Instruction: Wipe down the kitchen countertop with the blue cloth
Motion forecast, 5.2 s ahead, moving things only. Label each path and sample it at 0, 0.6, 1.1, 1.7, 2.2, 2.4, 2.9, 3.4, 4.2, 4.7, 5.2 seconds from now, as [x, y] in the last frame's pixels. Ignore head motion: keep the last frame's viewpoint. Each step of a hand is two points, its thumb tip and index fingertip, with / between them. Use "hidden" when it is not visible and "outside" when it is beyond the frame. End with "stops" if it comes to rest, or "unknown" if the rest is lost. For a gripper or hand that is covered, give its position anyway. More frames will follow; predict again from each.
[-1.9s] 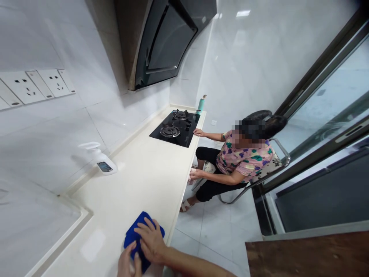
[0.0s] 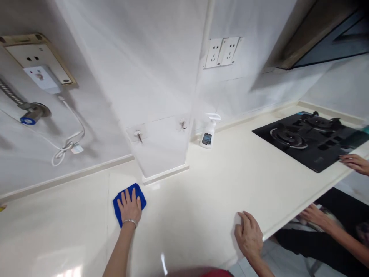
blue cloth: [129, 204] [129, 172] [128, 184] [180, 229] [192, 266] outside outside [169, 206] [134, 213] [89, 257] [131, 192]
left hand: [138, 198]/[133, 190] [137, 166]/[136, 162] [135, 179]/[134, 172] [190, 227]/[186, 211] [204, 267]/[200, 245] outside outside/[97, 274] [177, 201]/[169, 191] [142, 208]/[140, 197] [102, 244]/[93, 233] [139, 188]/[135, 179]

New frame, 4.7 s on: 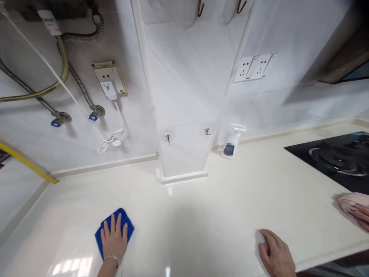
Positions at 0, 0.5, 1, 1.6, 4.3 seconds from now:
blue cloth: [114, 232] [151, 186] [152, 167] [130, 184] [150, 188]
left hand: [124, 224]/[118, 214] [158, 184]/[156, 175] [157, 164]/[158, 160] [135, 178]/[133, 174] [158, 184]/[158, 180]
right hand: [263, 243]/[261, 231] [256, 243]/[258, 227] [255, 242]/[259, 228] [255, 240]/[257, 228] [237, 249]/[242, 234]

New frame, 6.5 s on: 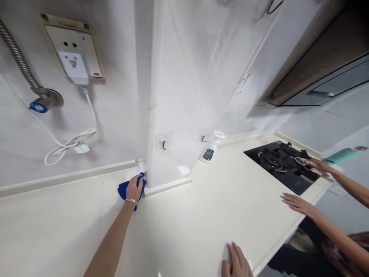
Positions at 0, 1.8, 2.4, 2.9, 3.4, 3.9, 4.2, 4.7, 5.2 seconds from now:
blue cloth: [132, 190] [125, 178] [133, 228] [142, 246] [140, 203] [145, 201] [141, 192] [140, 181] [145, 205]
left hand: [141, 179]/[141, 175] [138, 174]/[136, 168] [147, 222]/[148, 210] [149, 227]/[146, 218] [133, 194]/[129, 186] [143, 187]/[142, 182] [141, 177]/[140, 175] [139, 167]/[138, 165] [147, 193]/[146, 189]

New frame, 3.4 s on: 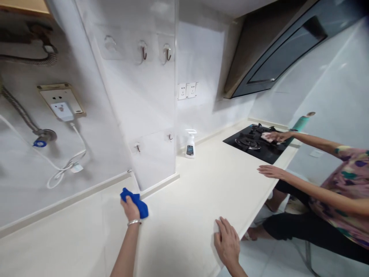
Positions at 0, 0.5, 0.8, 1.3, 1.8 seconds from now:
blue cloth: [135, 204] [141, 203] [137, 197] [135, 189] [140, 206]
left hand: [127, 198]/[123, 193] [137, 192]/[136, 188] [135, 185]/[134, 183] [132, 177]/[131, 176] [140, 196]/[140, 193]

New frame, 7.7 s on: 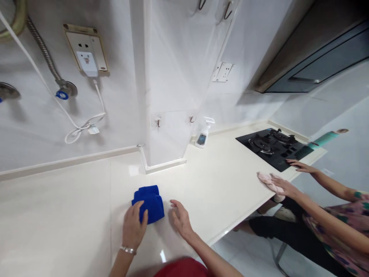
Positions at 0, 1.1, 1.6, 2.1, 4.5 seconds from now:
blue cloth: [148, 205] [109, 173] [117, 165] [132, 164] [114, 214]
left hand: [147, 211]/[144, 201] [122, 171]/[114, 165] [129, 162]/[122, 156] [141, 168]/[140, 159] [130, 208]/[123, 197]
right hand: [172, 210]/[171, 202] [203, 231]/[199, 216] unknown

